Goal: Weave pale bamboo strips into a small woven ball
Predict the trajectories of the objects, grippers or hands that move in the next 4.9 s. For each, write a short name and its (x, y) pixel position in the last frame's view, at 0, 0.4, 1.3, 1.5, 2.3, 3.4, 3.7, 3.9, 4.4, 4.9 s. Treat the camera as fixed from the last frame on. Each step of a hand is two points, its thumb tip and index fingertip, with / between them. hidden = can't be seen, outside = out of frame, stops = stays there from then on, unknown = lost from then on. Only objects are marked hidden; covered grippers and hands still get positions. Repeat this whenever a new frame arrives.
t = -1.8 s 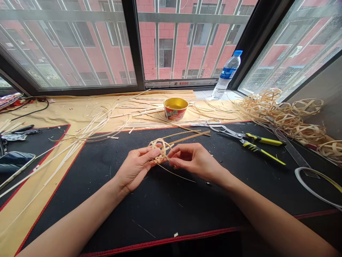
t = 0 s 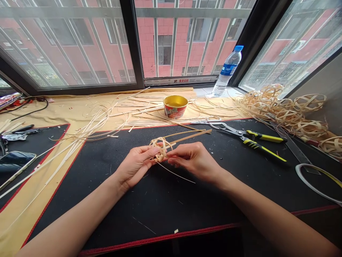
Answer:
left hand: (164, 148)/(164, 151) (165, 149)/(165, 152) (164, 150)/(166, 149) (162, 149)/(165, 148) (156, 145)/(162, 145) (156, 145)/(162, 145) (160, 146)/(162, 150) (161, 146)/(163, 148) (167, 150)/(168, 150) (168, 152)/(168, 150)
right hand: (168, 160)/(163, 160) (168, 161)/(164, 161) (166, 160)/(164, 162) (167, 160)/(163, 162) (167, 159)/(162, 159) (166, 156)/(165, 154) (164, 154)/(167, 151) (165, 155)/(167, 146) (167, 152)/(167, 150) (167, 150)/(165, 151)

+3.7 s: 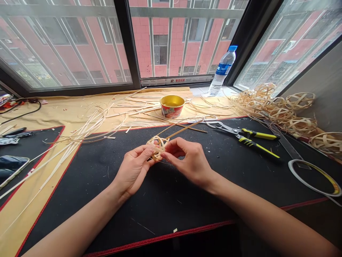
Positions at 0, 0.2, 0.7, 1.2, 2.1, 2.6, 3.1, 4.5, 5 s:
left hand: (157, 147)/(160, 150) (159, 146)/(160, 149) (164, 150)/(165, 150) (165, 152)/(166, 150) (164, 153)/(166, 146) (163, 154)/(165, 148) (163, 153)/(164, 148) (163, 154)/(163, 154) (162, 151)/(160, 148)

